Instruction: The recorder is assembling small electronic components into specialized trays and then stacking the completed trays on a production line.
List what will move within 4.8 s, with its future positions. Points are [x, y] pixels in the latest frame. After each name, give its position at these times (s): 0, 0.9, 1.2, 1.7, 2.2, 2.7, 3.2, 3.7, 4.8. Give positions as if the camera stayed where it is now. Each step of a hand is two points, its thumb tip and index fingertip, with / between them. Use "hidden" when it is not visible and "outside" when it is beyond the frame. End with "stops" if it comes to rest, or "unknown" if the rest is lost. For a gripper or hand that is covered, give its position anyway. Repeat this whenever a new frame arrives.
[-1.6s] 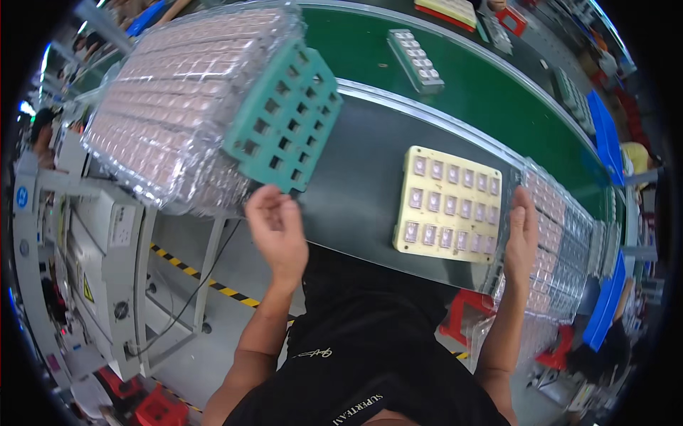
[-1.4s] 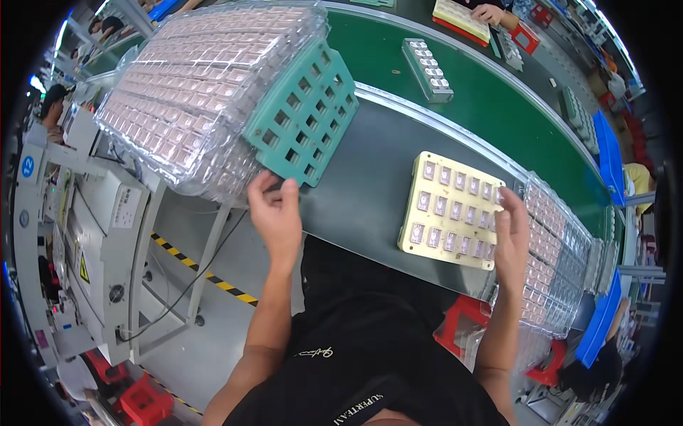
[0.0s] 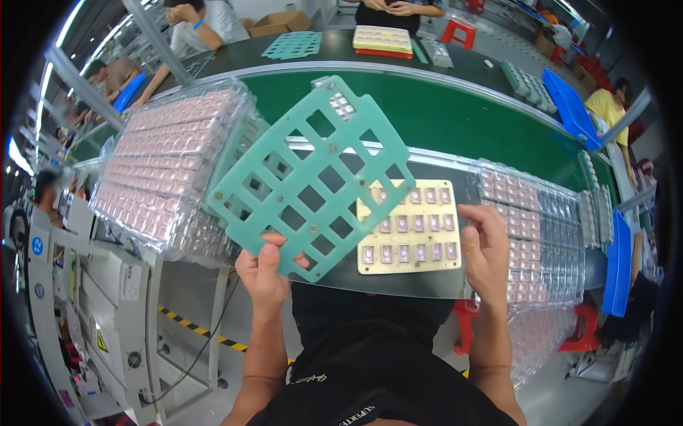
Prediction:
green perforated cover plate: [312, 179] [424, 207] [400, 210] [408, 224] stops
left hand: [269, 245]/[282, 236] [343, 240]/[345, 208] [335, 224]/[333, 198] [355, 218]/[350, 193] [361, 215]/[348, 194] stops
right hand: [463, 226]/[460, 208] [487, 212]/[483, 191] [480, 223]/[465, 216] [471, 216]/[467, 209] [466, 214]/[464, 208] [465, 215]/[463, 209] [465, 216]/[463, 211] [464, 217]/[465, 211] [462, 222]/[464, 211]

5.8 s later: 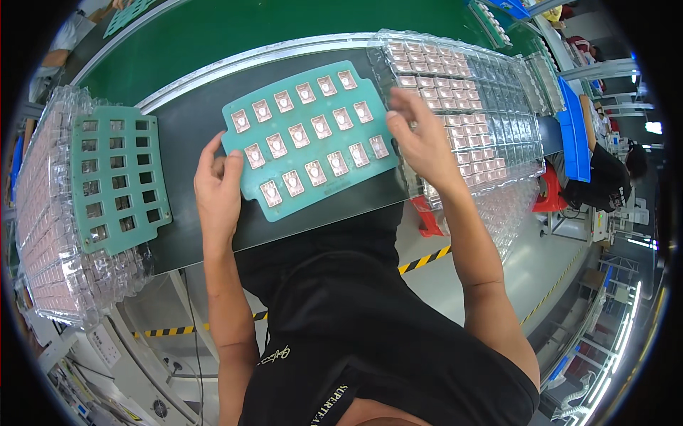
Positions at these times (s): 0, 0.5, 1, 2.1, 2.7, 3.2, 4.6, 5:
green perforated cover plate: [309, 138] [315, 136] [307, 120] [148, 27] [141, 32] stops
cream tray filled with pink components: [311, 143] [315, 141] [313, 131] [159, 32] [145, 39] stops
cream tray with empty pockets: hidden hidden hidden [292, 142] [292, 142] [292, 142] [251, 161] [257, 162]
metal fixture holding components: [489, 23] [489, 23] [489, 23] [489, 23] [489, 23] [460, 15] [348, 41] [348, 112]
narrow green strip: hidden hidden hidden hidden hidden hidden [346, 30] [334, 117]
left hand: [237, 150]/[230, 133] [237, 154]/[240, 142] [217, 146]/[223, 134] [215, 164]/[202, 142] [210, 161]/[204, 142] [228, 173]/[211, 143] [207, 177]/[190, 153] [215, 173]/[195, 146]
right hand: [388, 117]/[388, 98] [370, 116]/[363, 118] [361, 104]/[346, 97] outside outside [460, 30]/[472, 29] [372, 66]/[390, 36] [351, 156]/[383, 113]

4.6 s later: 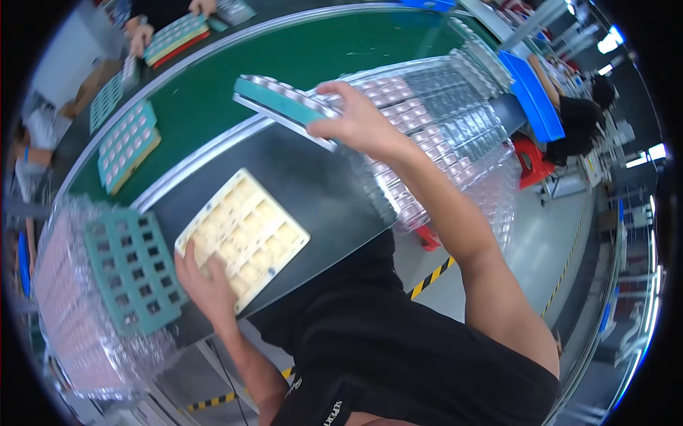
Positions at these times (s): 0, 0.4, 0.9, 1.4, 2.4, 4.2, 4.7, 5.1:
metal fixture holding components: [290, 109] [310, 173] [308, 181] [308, 182] [311, 176] stops
narrow green strip: [283, 104] [295, 187] [301, 184] [296, 186] [267, 183] [235, 200] [242, 188] [362, 63]
narrow green strip: hidden hidden hidden hidden hidden [237, 217] [242, 207] [352, 73]
left hand: [209, 262]/[189, 244] [215, 257]/[191, 238] [304, 212]/[305, 198] [305, 198]/[305, 196] [260, 193]/[253, 190] [247, 227]/[242, 217] [241, 221]/[238, 209] [254, 216]/[252, 204]
right hand: [313, 130]/[321, 93] [323, 211]/[338, 165] [343, 197]/[338, 191] [338, 191]/[339, 193] [333, 194]/[337, 198] [284, 237]/[265, 213] [282, 234]/[265, 204] [399, 113]/[391, 89]

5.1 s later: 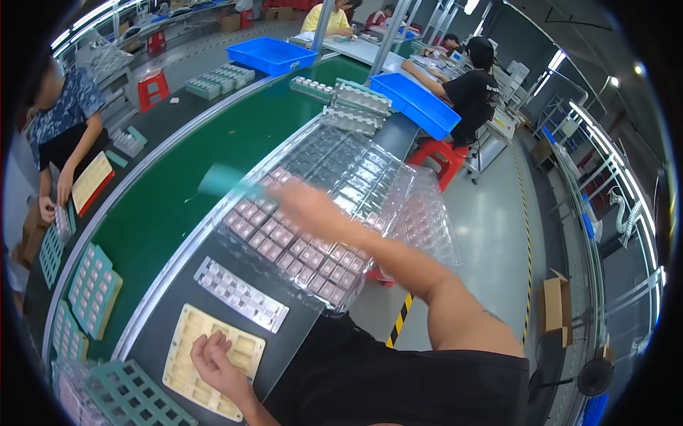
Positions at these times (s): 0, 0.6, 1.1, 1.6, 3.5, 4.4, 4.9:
narrow green strip: [237, 181] [378, 96] [377, 102] [366, 90] stops
narrow green strip: [235, 189] [377, 101] [378, 107] [350, 112] hidden [309, 78] [291, 90]
metal fixture with green side strips: [312, 88] [312, 88] [312, 88] [312, 88] [294, 103] [277, 99] [265, 98]
left hand: [212, 345]/[205, 335] [301, 341]/[299, 325] [300, 334]/[301, 323] [295, 329]/[293, 319] [304, 331]/[297, 320] [304, 326]/[301, 319] [307, 334]/[304, 324]
right hand: [291, 206]/[274, 189] [382, 120]/[384, 108] [380, 123]/[384, 110] [362, 128]/[361, 116] [310, 106]/[305, 104] [309, 87]/[308, 85] [287, 105]/[289, 109]

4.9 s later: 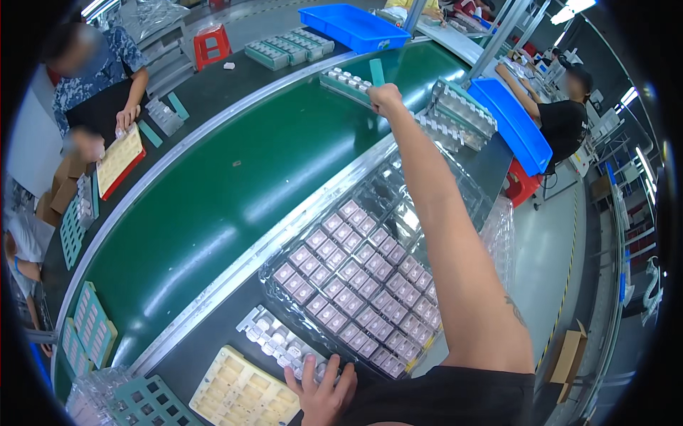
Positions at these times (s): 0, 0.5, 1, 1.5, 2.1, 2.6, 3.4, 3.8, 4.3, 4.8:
narrow green strip: [378, 77] [419, 91] [427, 104] [437, 112] [431, 113] [429, 115] [443, 126] stops
metal fixture with green side strips: [348, 85] [365, 105] [365, 105] [365, 105] [365, 105] [365, 105] [365, 105] [314, 119] [253, 162] [253, 162]
left hand: [349, 376]/[349, 369] [351, 374]/[349, 367] [345, 374]/[344, 367] [344, 372]/[343, 366] [343, 372]/[343, 366] [342, 372]/[342, 367] [333, 384]/[335, 377] [320, 406]/[328, 403] outside [246, 408]/[221, 394]
right hand: [369, 93]/[371, 98] [418, 115]/[428, 109] [430, 126]/[439, 123] [445, 135]/[449, 122] [439, 131]/[446, 117] [435, 117]/[439, 103] [369, 109]/[364, 102] [361, 110]/[352, 104] [352, 135]/[344, 116] [305, 328]/[292, 312]

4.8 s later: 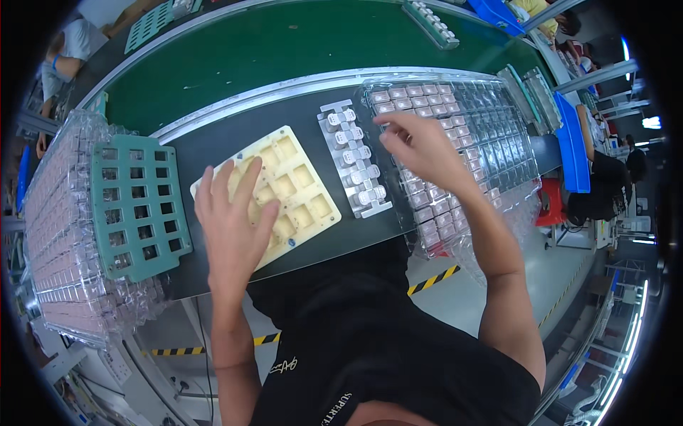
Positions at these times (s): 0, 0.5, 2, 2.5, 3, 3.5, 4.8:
small pink square component: hidden hidden [239, 229] [217, 308] [204, 241] hidden [210, 181]
small pink square component: hidden hidden [363, 110] [374, 92] [320, 104] [234, 171] [238, 158]
left hand: [267, 203]/[257, 166] [289, 199]/[278, 162] [230, 230]/[227, 222] [209, 315]/[209, 305] [198, 246]/[193, 231] [212, 173]/[209, 166] [249, 314]/[242, 302]
right hand: [387, 137]/[379, 122] [350, 109]/[360, 107] [364, 106]/[367, 107] [368, 87]/[370, 88] [327, 101]/[314, 91] [232, 161]/[236, 155] [233, 150]/[241, 144]

